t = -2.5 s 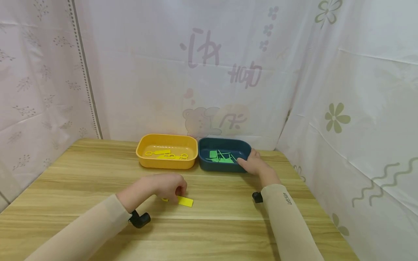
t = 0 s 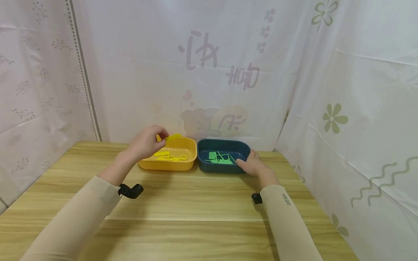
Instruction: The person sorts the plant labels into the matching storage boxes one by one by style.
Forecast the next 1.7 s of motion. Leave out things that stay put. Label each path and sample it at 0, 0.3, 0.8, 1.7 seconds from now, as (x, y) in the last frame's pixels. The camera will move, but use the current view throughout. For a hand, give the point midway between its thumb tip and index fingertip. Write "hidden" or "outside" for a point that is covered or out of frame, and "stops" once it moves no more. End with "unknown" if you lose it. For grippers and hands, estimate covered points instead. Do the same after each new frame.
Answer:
yellow plastic plant label: (172, 137) (167, 134) (162, 133) (159, 155)
left hand: (174, 140) (169, 136) (164, 135) (165, 140)

